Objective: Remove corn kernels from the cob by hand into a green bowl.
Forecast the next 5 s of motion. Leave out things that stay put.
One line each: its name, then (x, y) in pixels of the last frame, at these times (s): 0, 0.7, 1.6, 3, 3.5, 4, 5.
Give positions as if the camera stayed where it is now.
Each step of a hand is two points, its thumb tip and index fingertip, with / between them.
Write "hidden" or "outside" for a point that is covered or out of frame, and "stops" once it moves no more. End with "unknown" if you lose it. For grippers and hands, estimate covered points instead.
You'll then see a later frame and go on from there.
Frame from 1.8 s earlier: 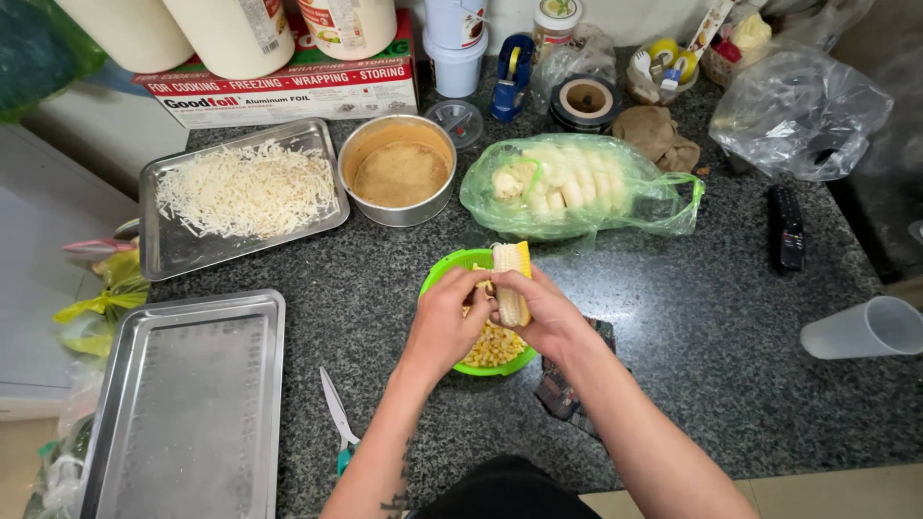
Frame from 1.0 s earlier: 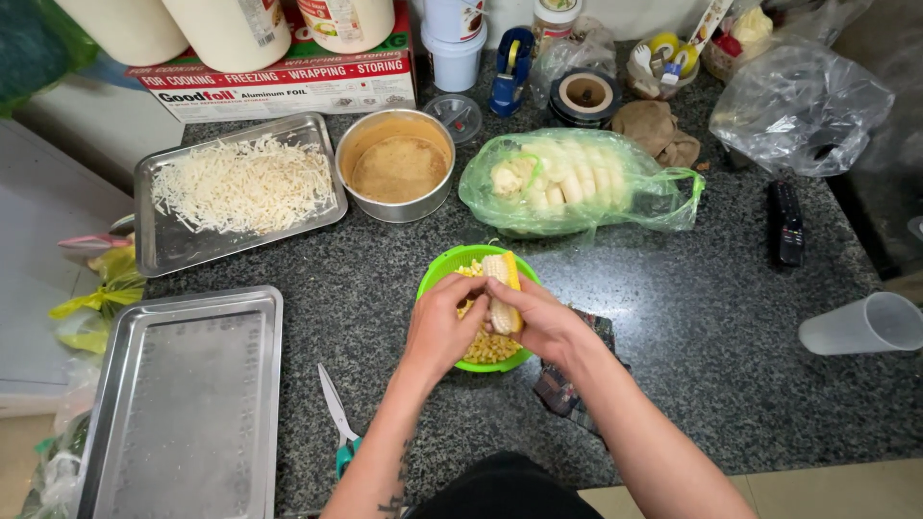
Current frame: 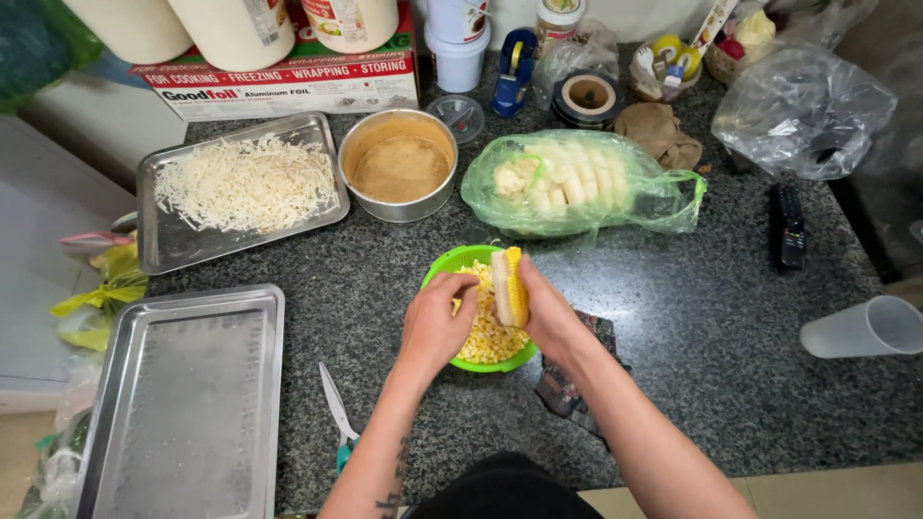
partly shelled corn cob: (509, 287) (500, 286) (514, 279) (516, 288) (524, 290) (537, 278) (548, 259)
left hand: (471, 295)/(476, 287) (494, 278)/(482, 290) (484, 286)/(492, 279) (463, 288)/(468, 286) (454, 290)/(463, 287) (469, 292)/(468, 289) (543, 261)/(531, 279)
right hand: (522, 252)/(505, 265) (509, 260)/(496, 252) (494, 280)/(505, 261) (500, 281)/(511, 273) (512, 274)/(517, 278) (550, 247)/(520, 265) (558, 233)/(525, 244)

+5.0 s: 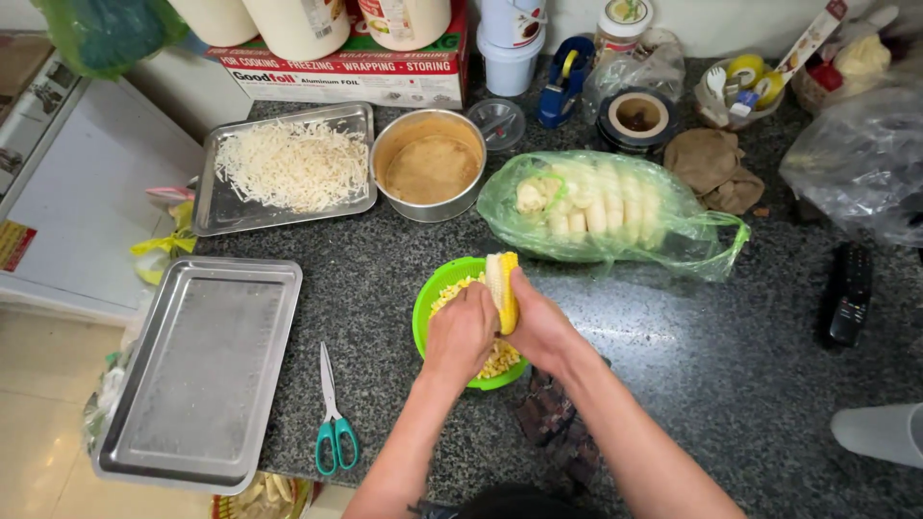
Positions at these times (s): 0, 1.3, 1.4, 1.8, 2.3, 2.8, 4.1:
partly shelled corn cob: (502, 291) (503, 289) (502, 290) (499, 293) (489, 286) (491, 281) (480, 282)
left hand: (490, 295)/(482, 310) (482, 316)/(475, 302) (480, 314)/(475, 301) (459, 322)/(458, 300) (494, 305)/(474, 319) (471, 300)/(469, 320) (479, 313)/(472, 316)
right hand: (514, 267)/(487, 272) (480, 302)/(491, 282) (478, 305)/(489, 283) (486, 281)/(492, 283) (491, 267)/(479, 272) stops

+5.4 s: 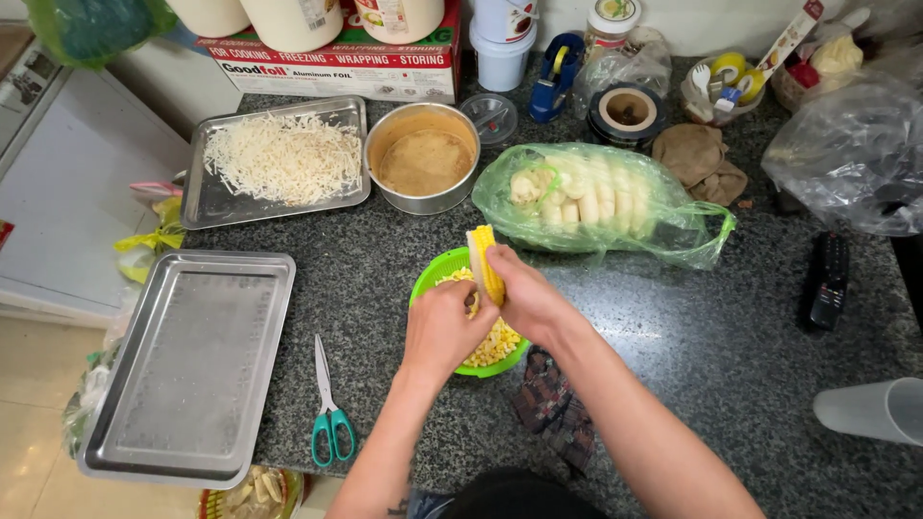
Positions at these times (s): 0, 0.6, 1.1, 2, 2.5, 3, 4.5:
partly shelled corn cob: (486, 265) (493, 260) (494, 259) (495, 259) (496, 262) (495, 283) (500, 282)
left hand: (485, 299)/(477, 295) (490, 302)/(478, 290) (474, 302)/(479, 291) (489, 299)/(479, 284) (472, 302)/(477, 285) (464, 267)/(463, 283) (477, 282)/(472, 285)
right hand: (492, 247)/(484, 246) (496, 244)/(491, 242) (499, 244)/(486, 249) (504, 240)/(478, 253) (507, 242)/(478, 256) (509, 253)/(481, 263) (488, 267)/(487, 258)

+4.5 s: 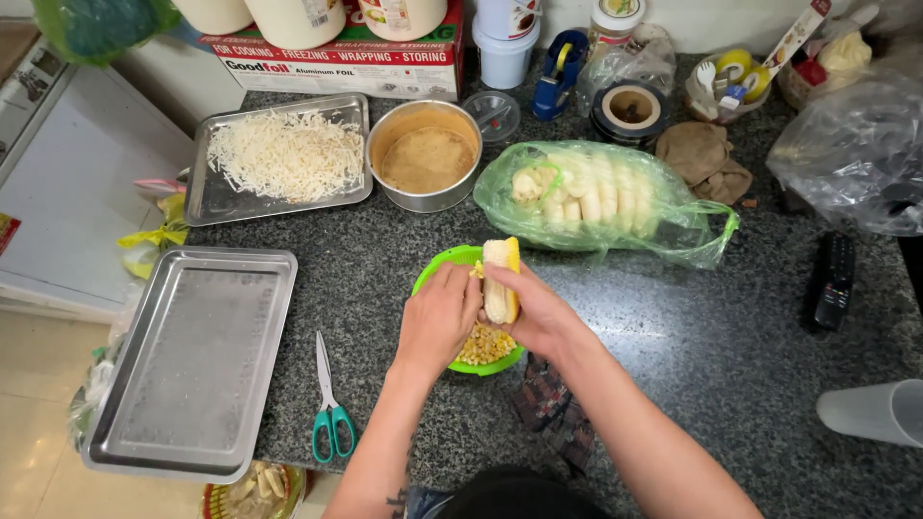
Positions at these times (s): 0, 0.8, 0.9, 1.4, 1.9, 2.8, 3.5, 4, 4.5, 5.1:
partly shelled corn cob: (500, 280) (501, 285) (501, 286) (494, 283) (495, 283) (505, 286) (505, 292) (501, 280) (535, 304) (559, 303)
left hand: (476, 279)/(472, 282) (455, 299)/(465, 277) (456, 299)/(467, 278) (500, 273)/(476, 285) (482, 273)/(475, 284) (475, 296)/(485, 285) (469, 300)/(474, 289) (504, 278)/(483, 291) (537, 297)/(520, 303) (557, 300)/(539, 312)
right hand: (488, 264)/(487, 256) (493, 256)/(490, 262) (508, 245)/(487, 269) (502, 247)/(475, 258) (508, 251)/(495, 250) (480, 284)/(493, 267) (474, 278)/(484, 271) (522, 247)/(489, 257) (555, 272)/(525, 280) (582, 267)/(559, 273)

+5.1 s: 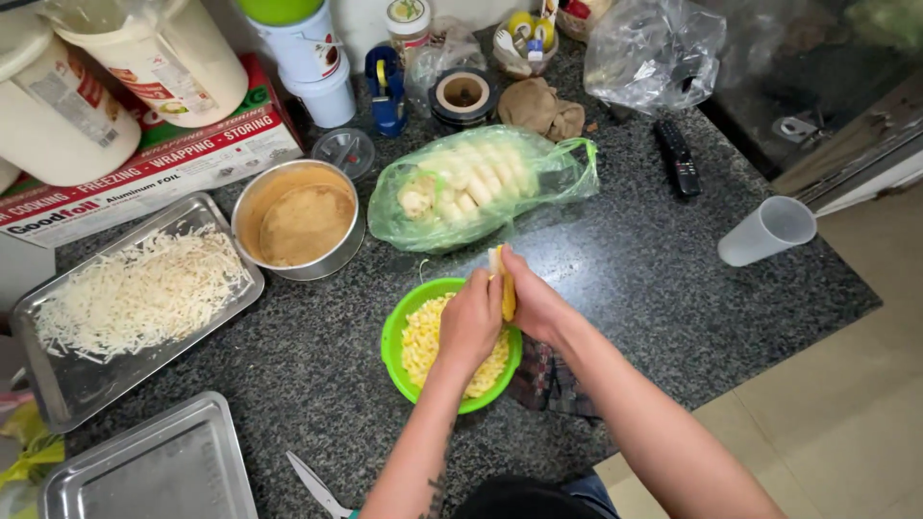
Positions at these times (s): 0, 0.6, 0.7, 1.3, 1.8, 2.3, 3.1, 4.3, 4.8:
partly shelled corn cob: (502, 281) (542, 269) (554, 267) (551, 274) (542, 285) (538, 287) (527, 292) (437, 299) (423, 299)
green plastic bowl: (451, 346) (489, 326) (501, 322) (390, 345) stops
left hand: (501, 278)/(491, 298) (491, 277)/(490, 297) (497, 274)/(493, 294) (525, 274)/(530, 270) (512, 288)/(520, 280) (483, 307)/(487, 303) (491, 298)/(494, 284) (397, 316)/(399, 329) (415, 317)/(410, 326)
right hand: (504, 241)/(486, 257) (516, 255)/(537, 245) (521, 262)/(545, 247) (525, 263)/(529, 260) (513, 279)/(520, 277) (508, 289)/(516, 279) (496, 286)/(502, 285) (436, 254)/(411, 276) (417, 264)/(402, 277)

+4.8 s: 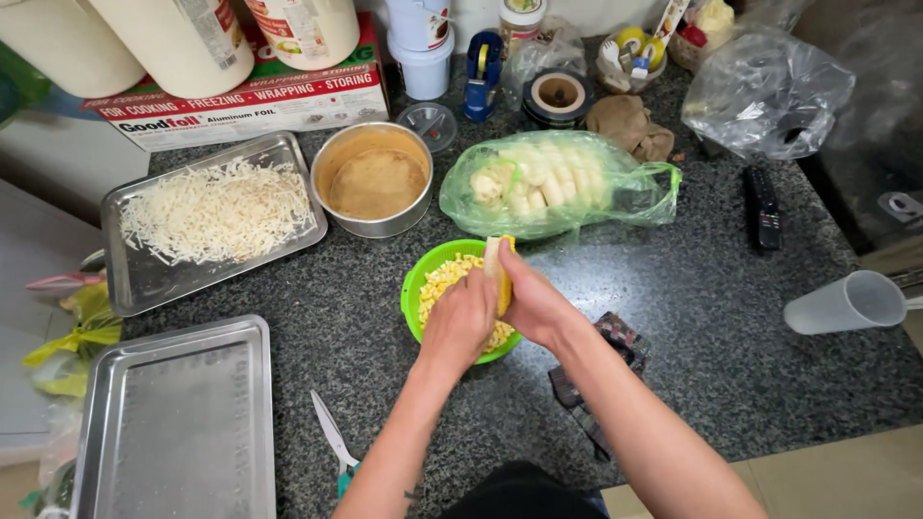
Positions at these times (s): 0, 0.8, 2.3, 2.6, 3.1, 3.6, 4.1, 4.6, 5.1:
left hand: (491, 288)/(481, 297) (488, 299)/(474, 300) (492, 301)/(482, 304) (494, 301)/(491, 288) (473, 304)/(478, 289) (471, 307)/(468, 303) (500, 319)/(487, 296) (496, 317)/(486, 296) (486, 306)/(488, 290)
right hand: (502, 239)/(480, 250) (486, 284)/(498, 268) (503, 243)/(480, 262) (511, 238)/(484, 257) (472, 285)/(490, 269) (511, 250)/(496, 270) (506, 249)/(487, 266) stops

